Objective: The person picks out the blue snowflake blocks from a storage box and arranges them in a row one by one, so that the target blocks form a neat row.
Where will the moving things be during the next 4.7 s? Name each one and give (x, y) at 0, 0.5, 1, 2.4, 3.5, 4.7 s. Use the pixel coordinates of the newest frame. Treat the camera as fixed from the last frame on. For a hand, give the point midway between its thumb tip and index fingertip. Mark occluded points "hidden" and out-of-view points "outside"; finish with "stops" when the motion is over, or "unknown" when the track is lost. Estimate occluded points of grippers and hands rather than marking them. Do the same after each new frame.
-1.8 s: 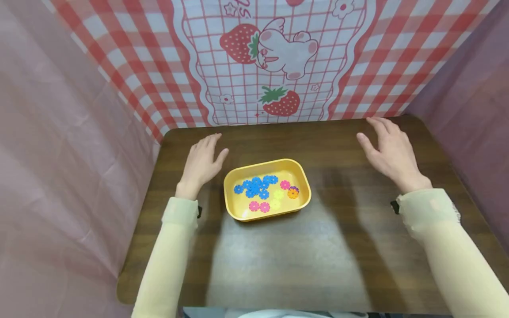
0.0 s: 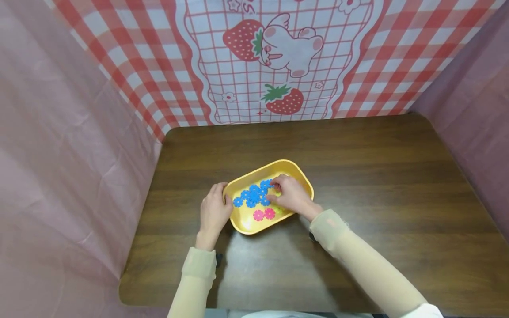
blue snowflake block: (265, 201) (263, 203) (264, 205) (279, 187) (315, 185) (309, 197)
left hand: (232, 189) (230, 197) (230, 200) (239, 188) (233, 190) (232, 189)
right hand: (273, 191) (269, 204) (268, 208) (282, 188) (318, 186) (311, 197)

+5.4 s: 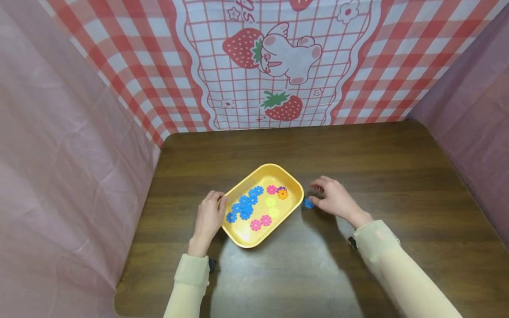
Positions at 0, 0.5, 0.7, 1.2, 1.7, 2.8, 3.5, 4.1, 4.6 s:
blue snowflake block: hidden hidden hidden hidden hidden (248, 207) (248, 205) (254, 200) (269, 193)
right hand: (313, 192) (298, 181) (288, 180) (267, 187) (253, 202) (249, 208) (250, 205) (257, 199) (272, 195)

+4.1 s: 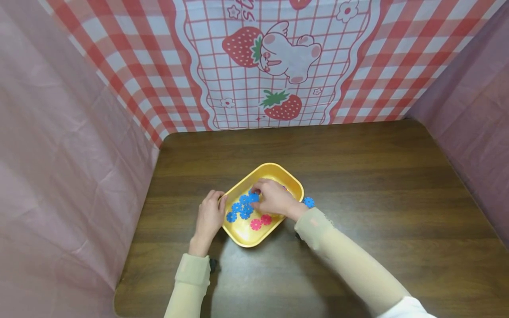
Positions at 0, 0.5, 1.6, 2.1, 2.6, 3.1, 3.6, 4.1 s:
blue snowflake block: (254, 199) (269, 192) (316, 188) (319, 195) (319, 199) stops
right hand: (257, 199) (272, 194) (318, 188) (322, 195) (322, 200) (322, 201) (322, 201) (321, 197)

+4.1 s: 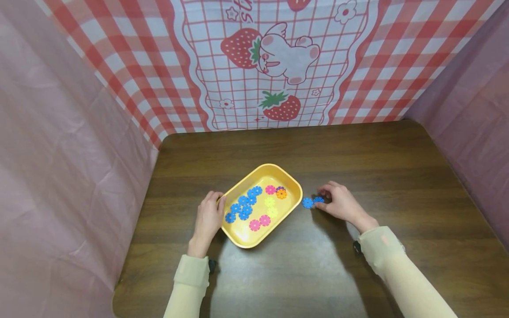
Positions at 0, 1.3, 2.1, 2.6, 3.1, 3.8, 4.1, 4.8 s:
right hand: (320, 197) (279, 187) (257, 199) (251, 207) (249, 210) (248, 213) (247, 213) (250, 209)

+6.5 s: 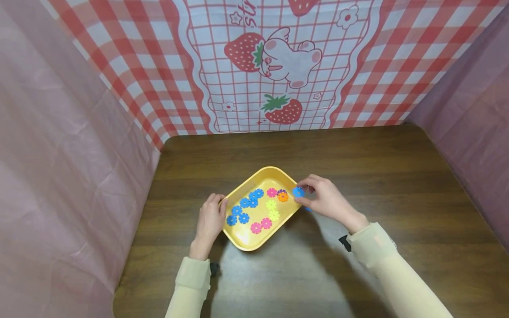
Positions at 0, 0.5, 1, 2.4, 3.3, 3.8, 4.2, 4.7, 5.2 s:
blue snowflake block: (298, 193) (319, 193) (329, 196) (332, 205) stops
right hand: (299, 194) (320, 194) (330, 197) (333, 204) (330, 195) (319, 186) (304, 183) (284, 186) (266, 194)

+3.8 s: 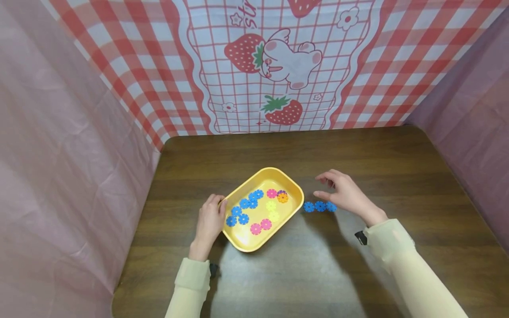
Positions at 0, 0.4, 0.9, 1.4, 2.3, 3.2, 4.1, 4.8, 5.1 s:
blue snowflake block: (243, 219) (243, 219) (243, 219) (243, 219) (243, 219) (243, 219) (247, 214) (258, 206) (266, 201)
right hand: (318, 187) (304, 184) (284, 187) (266, 195) (249, 214) (247, 220) (249, 214) (260, 206) (269, 202)

